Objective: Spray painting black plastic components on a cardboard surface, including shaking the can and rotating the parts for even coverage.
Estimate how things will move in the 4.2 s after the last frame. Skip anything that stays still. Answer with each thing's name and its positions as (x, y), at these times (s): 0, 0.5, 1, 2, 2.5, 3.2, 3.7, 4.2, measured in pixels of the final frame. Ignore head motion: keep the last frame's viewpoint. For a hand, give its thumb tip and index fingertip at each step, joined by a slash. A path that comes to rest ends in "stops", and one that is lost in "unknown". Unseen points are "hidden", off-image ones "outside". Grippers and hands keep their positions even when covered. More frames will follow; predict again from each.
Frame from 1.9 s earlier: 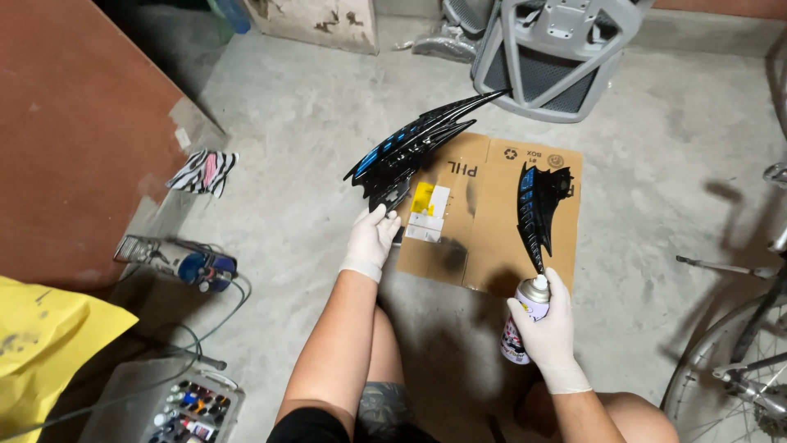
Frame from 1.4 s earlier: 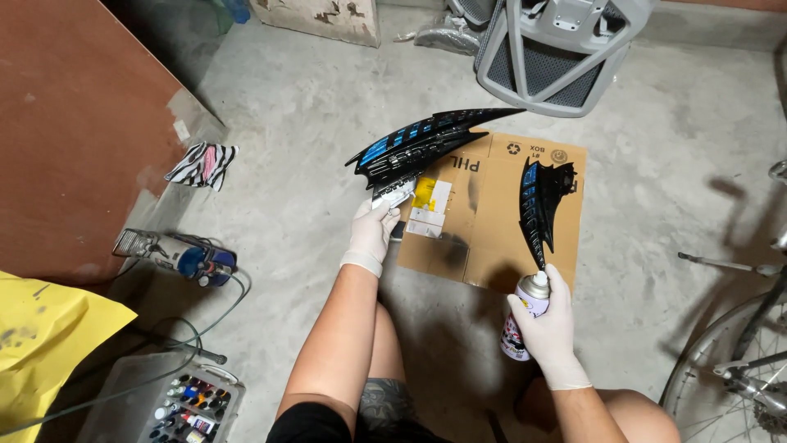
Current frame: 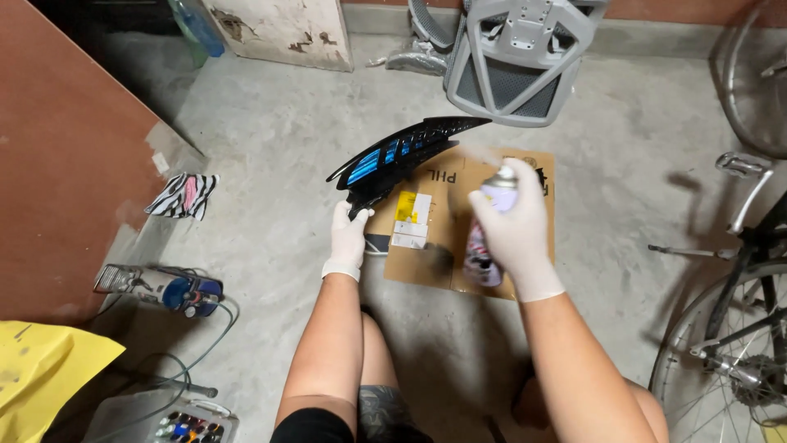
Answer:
black wing-shaped plastic part with blue stripes: (393, 156) (393, 155) (388, 154) (394, 158) (391, 156) (403, 162) (401, 161) (370, 143)
lilac spray paint can: (491, 230) (411, 255) (580, 215) (508, 263) (623, 241) (568, 188) (503, 204) (605, 167)
left hand: (365, 211)/(359, 205) (365, 212)/(360, 205) (363, 214)/(355, 192) (363, 212)/(352, 193) (362, 213)/(360, 205) (382, 215)/(380, 216) (376, 215)/(372, 215) (349, 209)/(343, 201)
right hand: (473, 194)/(508, 160) (379, 235)/(397, 186) (578, 173)/(635, 136) (485, 228)/(529, 173) (615, 195)/(696, 153) (554, 150)/(603, 106) (479, 172)/(507, 122) (600, 122)/(656, 67)

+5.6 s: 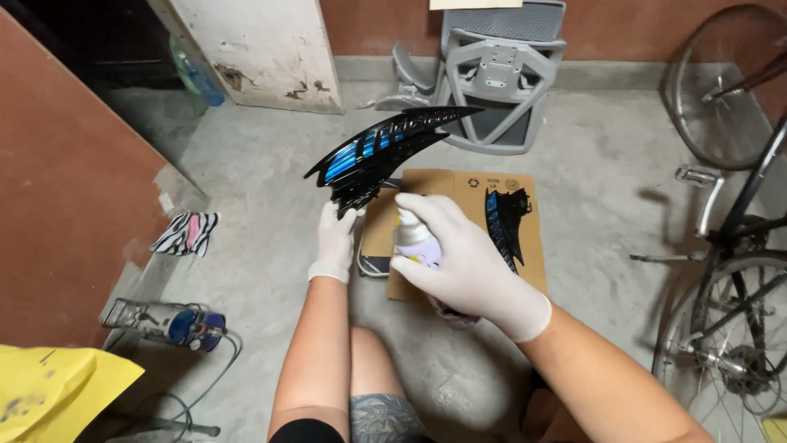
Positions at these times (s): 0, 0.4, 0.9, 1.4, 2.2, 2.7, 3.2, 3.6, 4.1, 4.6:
black wing-shaped plastic part with blue stripes: (375, 151) (384, 158) (396, 156) (394, 162) (405, 152) (382, 139) (369, 135) (320, 115) (324, 110) (331, 115)
lilac spray paint can: (430, 265) (514, 223) (394, 272) (456, 238) (398, 289) (521, 320) (523, 337) stops
left hand: (356, 209)/(349, 202) (364, 208)/(352, 210) (371, 210)/(364, 205) (375, 214)/(365, 200) (379, 212)/(370, 199) (371, 210)/(364, 195) (362, 206)/(357, 200) (343, 192)/(335, 186) (335, 187)/(330, 178) (342, 190)/(335, 182)
right hand: (399, 259)/(401, 196) (488, 193)/(517, 140) (374, 279)/(370, 220) (423, 218)/(436, 158) (370, 298)/(365, 239) (498, 305)/(509, 259) (507, 321)/(523, 284) stops

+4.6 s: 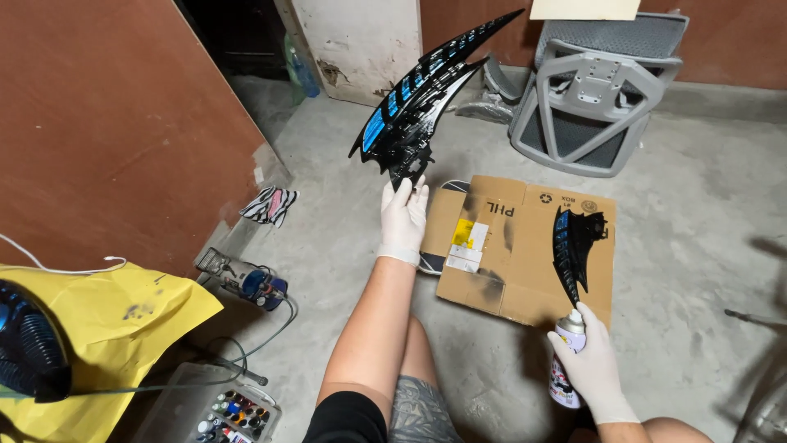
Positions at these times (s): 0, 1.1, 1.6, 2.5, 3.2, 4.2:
black wing-shaped plastic part with blue stripes: (409, 111) (462, 209) (486, 215) (501, 241) (501, 245) (506, 251)
lilac spray paint can: (567, 361) (573, 343) (571, 343) (583, 337) (583, 336) (638, 340)
left hand: (408, 181)/(403, 173) (460, 250)/(455, 246) (478, 261)/(467, 259) (509, 282)/(497, 280) (515, 295)/(503, 289) (542, 348)/(556, 339)
right hand: (554, 336)/(579, 304) (560, 323)/(589, 300) (558, 324)/(583, 299) (572, 322)/(599, 296) (571, 316)/(598, 294) (643, 316)/(688, 305)

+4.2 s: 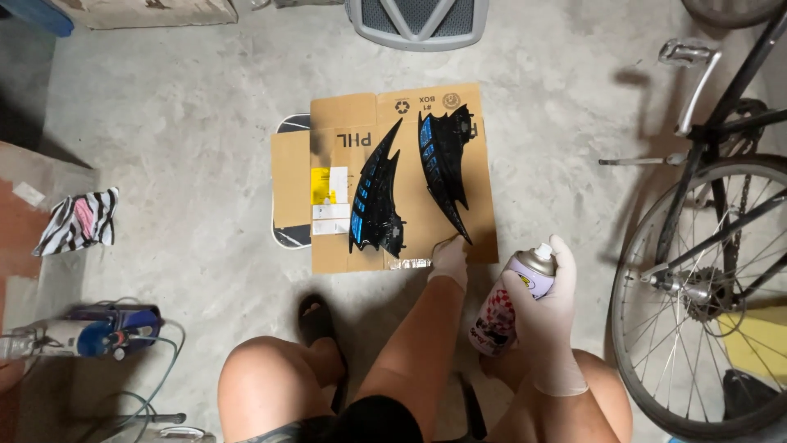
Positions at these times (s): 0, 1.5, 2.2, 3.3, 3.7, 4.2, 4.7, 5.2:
black wing-shaped plastic part with blue stripes: (376, 197) (376, 197) (376, 197) (376, 197) (374, 196) (386, 168) (447, 152) (454, 160)
black wing-shaped plastic part with blue stripes: (444, 158) (417, 144) (288, 169) (289, 175) stops
lilac spray paint can: (510, 303) (502, 293) (467, 293) (493, 296) (493, 299) (497, 303) (537, 302) (553, 303)
left hand: (443, 282)/(456, 263) (414, 216)/(414, 219) (304, 234)/(298, 238) (399, 248)/(408, 255) (393, 243)/(395, 249) (414, 232)/(413, 231) (469, 206)/(469, 204) (476, 209)/(471, 207)
right hand: (509, 275)/(556, 239) (495, 267)/(542, 234) (454, 267)/(499, 230) (488, 270)/(539, 236) (486, 277)/(537, 241) (494, 282)/(546, 244) (542, 278)/(587, 251) (553, 283)/(606, 256)

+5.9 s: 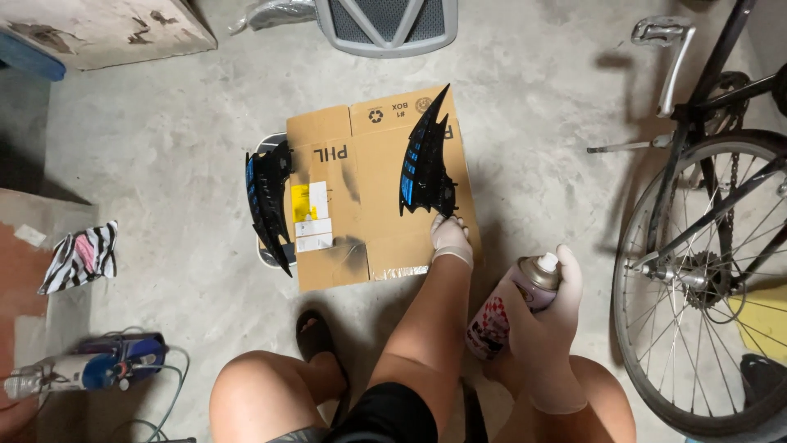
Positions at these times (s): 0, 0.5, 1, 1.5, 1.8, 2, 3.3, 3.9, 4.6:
lilac spray paint can: (510, 308) (500, 303) (496, 309) (472, 335) (490, 238) (497, 188) (457, 192) (465, 251) (467, 317)
left hand: (426, 264)/(451, 230) (447, 247)/(444, 239) (378, 335)/(378, 318) (391, 365)/(393, 362) (390, 356)/(385, 355) (384, 357)/(374, 364) (387, 348)/(380, 351) stops
right hand: (510, 287)/(561, 253) (499, 277)/(552, 244) (489, 274)/(536, 244) (459, 304)/(490, 268) (468, 211)/(493, 172) (480, 161)/(502, 128) (441, 170)/(459, 144) (441, 229)/(456, 202) (441, 298)/(452, 260)

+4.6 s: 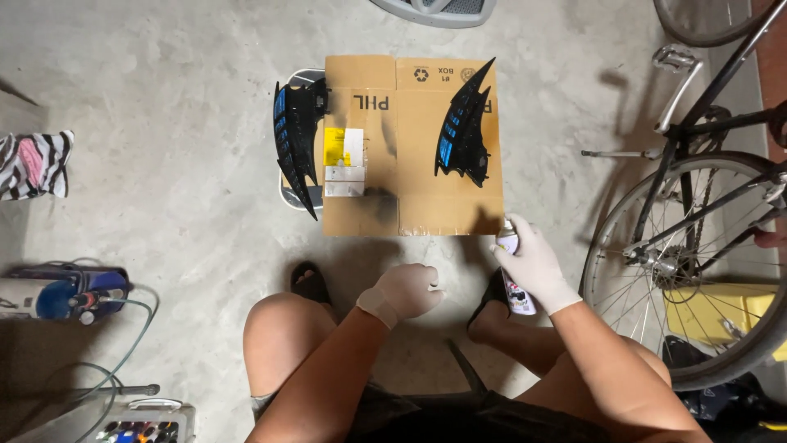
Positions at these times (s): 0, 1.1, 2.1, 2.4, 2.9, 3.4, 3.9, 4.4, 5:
lilac spray paint can: (515, 268) (509, 223) (480, 256) (504, 170) (503, 157) (474, 191) (545, 79) (466, 224) (491, 312)
left hand: (436, 290)/(424, 295) (441, 295)/(432, 300) (439, 296)/(435, 296) (435, 294)/(427, 299) (438, 295)/(432, 298) (441, 297)/(435, 299) (440, 295)/(421, 302) (445, 293)/(428, 303) (386, 229)/(390, 237)
right hand: (493, 249)/(505, 216) (487, 202)/(502, 177) (455, 241)/(460, 206) (489, 150)/(499, 131) (493, 128)/(503, 115) (453, 175)/(458, 152) (543, 42)/(567, 15) (444, 213)/(442, 188) (470, 295)/(490, 249)

